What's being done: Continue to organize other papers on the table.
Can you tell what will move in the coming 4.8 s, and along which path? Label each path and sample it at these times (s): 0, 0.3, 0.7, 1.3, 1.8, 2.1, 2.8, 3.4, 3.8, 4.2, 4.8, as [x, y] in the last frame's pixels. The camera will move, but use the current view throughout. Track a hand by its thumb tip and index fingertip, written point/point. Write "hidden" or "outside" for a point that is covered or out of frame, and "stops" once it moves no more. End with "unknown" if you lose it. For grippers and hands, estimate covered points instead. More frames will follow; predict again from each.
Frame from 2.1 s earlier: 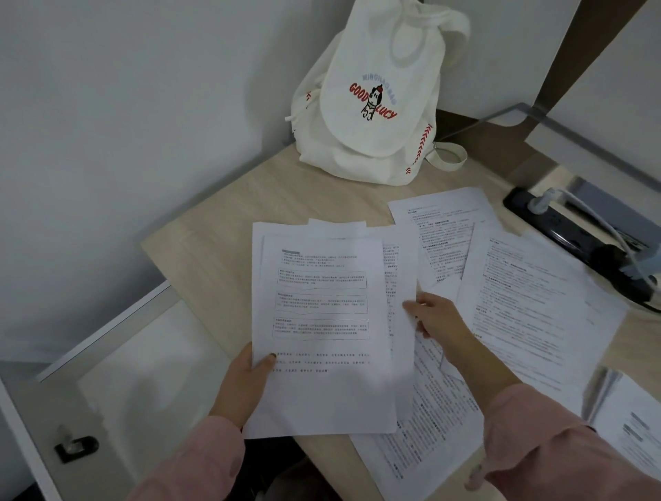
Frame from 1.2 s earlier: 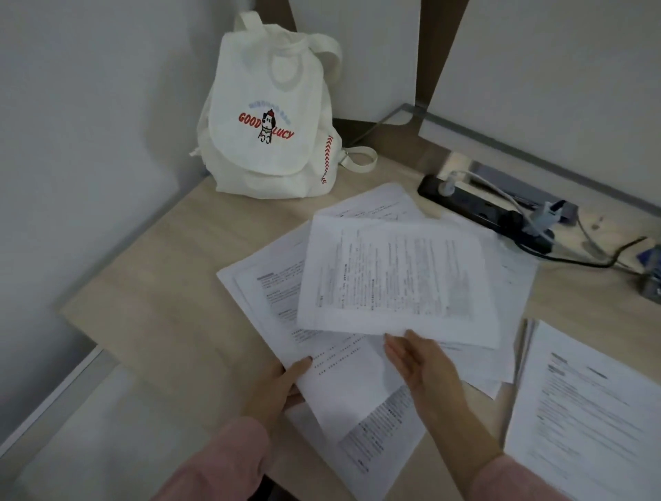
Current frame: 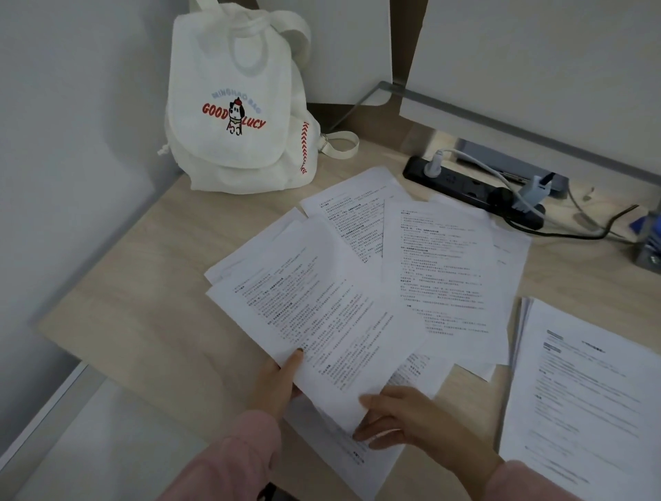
gathered stack of printed papers: [310, 320] [309, 321] [304, 343] [311, 338] [283, 353] [308, 347] [309, 350] [312, 351] [316, 352] [303, 354] [314, 344]
printed paper sheet: [315, 320] [313, 323] [306, 348] [316, 345] [275, 359] hidden hidden hidden hidden hidden hidden
printed paper sheet: [444, 277] [444, 277] [443, 274] [455, 250] [358, 314] [307, 347] [312, 348] [318, 350] [318, 356] [304, 407] [307, 408]
printed paper sheet: [382, 403] [382, 403] [382, 403] [382, 403] [382, 403] [382, 403] [402, 363] [414, 337] [474, 281] [356, 323] [334, 332]
left hand: [302, 349]/[302, 342] [293, 356]/[287, 341] [270, 364]/[263, 345] [262, 361]/[261, 350] [252, 347]/[267, 354] [269, 361]/[268, 347] [265, 373]/[266, 359] [269, 375]/[270, 361] [271, 374]/[272, 362] [288, 343]/[289, 344] [286, 348]/[276, 339]
right hand: [357, 400]/[353, 410] [446, 338]/[447, 338] [466, 323]/[510, 313] [510, 296]/[498, 291] [426, 335]/[420, 342] [382, 355]/[381, 345] [439, 368]/[462, 365] [461, 337]/[460, 341] [475, 313]/[474, 316] [349, 376]/[334, 396] [386, 422]/[386, 431]

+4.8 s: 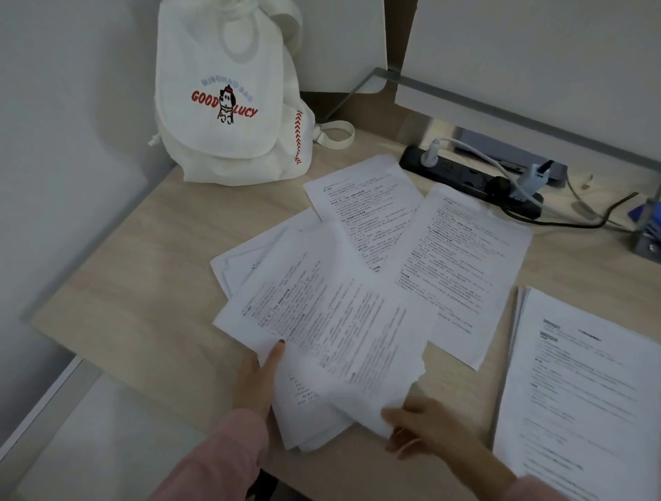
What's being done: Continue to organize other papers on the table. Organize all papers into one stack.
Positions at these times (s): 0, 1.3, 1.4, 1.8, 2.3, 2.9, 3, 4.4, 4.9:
gathered stack of printed papers: [310, 336] [283, 331] [284, 330] [283, 328] [282, 330] [277, 333] [291, 325] [360, 315] [437, 262]
printed paper sheet: [328, 322] [288, 331] [289, 330] [288, 328] [288, 329] [255, 333] [209, 305] hidden hidden
printed paper sheet: [456, 271] [423, 191] [401, 196] [381, 220] [382, 220] [310, 291] [301, 315] [365, 320] hidden
printed paper sheets, small pile: [369, 212] [369, 212] [369, 212] [369, 212] [339, 218] [253, 296] hidden hidden hidden
left hand: [282, 340]/[272, 331] [224, 334]/[222, 331] [224, 334]/[223, 331] [225, 334]/[231, 336] [223, 334]/[233, 337] [228, 321]/[244, 329] [223, 320]/[242, 327] [308, 330]/[303, 295] [361, 256]/[369, 236]
right hand: [382, 412]/[382, 421] [446, 292]/[422, 263] [434, 281]/[411, 256] [374, 262]/[387, 237] [368, 261]/[376, 244] [294, 343]/[287, 328] [285, 352]/[280, 334] [409, 320]/[402, 290] [503, 279]/[500, 251]

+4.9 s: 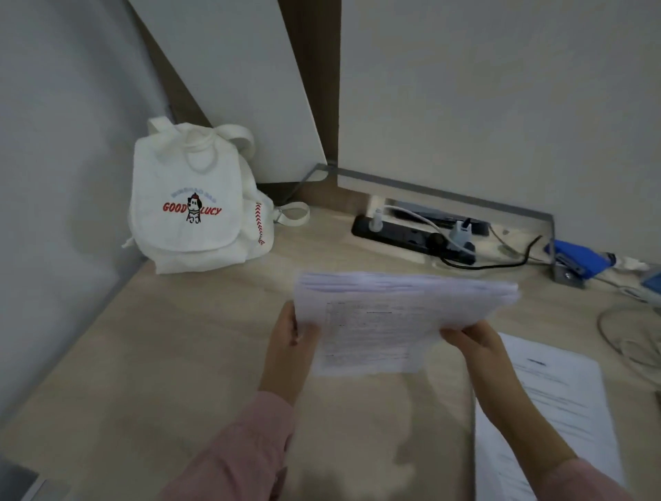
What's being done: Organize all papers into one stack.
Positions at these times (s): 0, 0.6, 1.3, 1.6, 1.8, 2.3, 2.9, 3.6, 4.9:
gathered stack of printed papers: [384, 322] [398, 336] [550, 442] [552, 447] [549, 446] [485, 418] [445, 334] [429, 339] [401, 347]
thick stack of printed documents: [549, 418] [549, 418] [549, 418] [549, 418] [559, 451] [495, 423] hidden hidden hidden
left hand: [320, 327]/[324, 308] [334, 347]/[332, 332] [480, 408]/[487, 395] [500, 426]/[489, 410] [498, 424]/[495, 405] [423, 413]/[413, 392] [388, 344]/[389, 319] [388, 310]/[373, 278] [320, 347]/[316, 325]
right hand: [440, 328]/[433, 304] [436, 358]/[430, 345] [604, 452]/[592, 445] [620, 469]/[607, 450] [604, 456]/[593, 457] [526, 402]/[520, 385] [493, 349]/[482, 330] [465, 358]/[455, 341] [483, 359]/[469, 338]

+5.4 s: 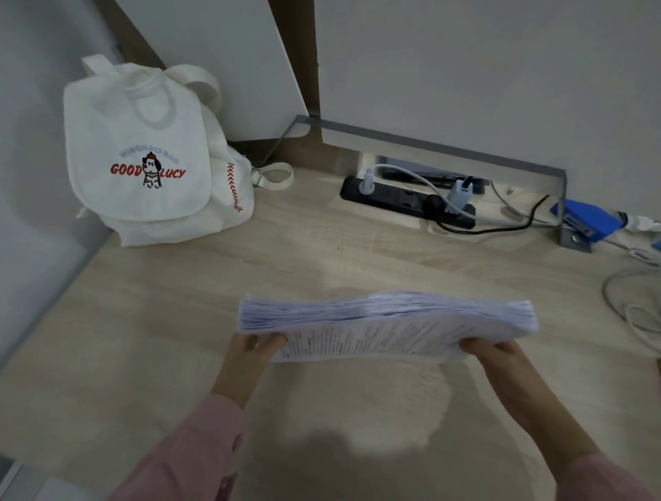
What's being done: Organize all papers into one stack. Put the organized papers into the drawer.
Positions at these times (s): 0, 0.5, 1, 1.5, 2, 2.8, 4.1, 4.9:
gathered stack of printed papers: [384, 327] [375, 327] [362, 338] [366, 333] [391, 328] [278, 469] outside outside
left hand: [292, 337]/[291, 313] [286, 328]/[293, 313] [278, 310]/[293, 313] [304, 309]/[304, 278] [317, 347]/[313, 333] [179, 471]/[185, 457] outside outside
right hand: [462, 342]/[450, 317] [462, 332]/[447, 321] [430, 379]/[417, 354] [448, 368]/[432, 340] [443, 348]/[439, 347] [326, 385]/[308, 380] outside outside

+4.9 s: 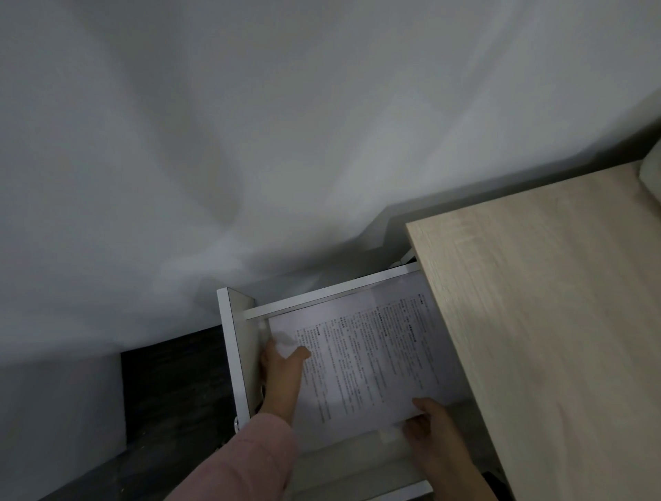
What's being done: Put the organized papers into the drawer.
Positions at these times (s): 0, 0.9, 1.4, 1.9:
white desk drawer: [346, 393] [355, 418] [422, 398] hidden
left hand: [310, 349]/[292, 333] [265, 372]/[222, 347] [402, 346]/[368, 323] [491, 342]/[462, 320]
right hand: [404, 401]/[405, 389] [497, 383]/[505, 340] [532, 384]/[531, 339] [532, 386]/[535, 335]

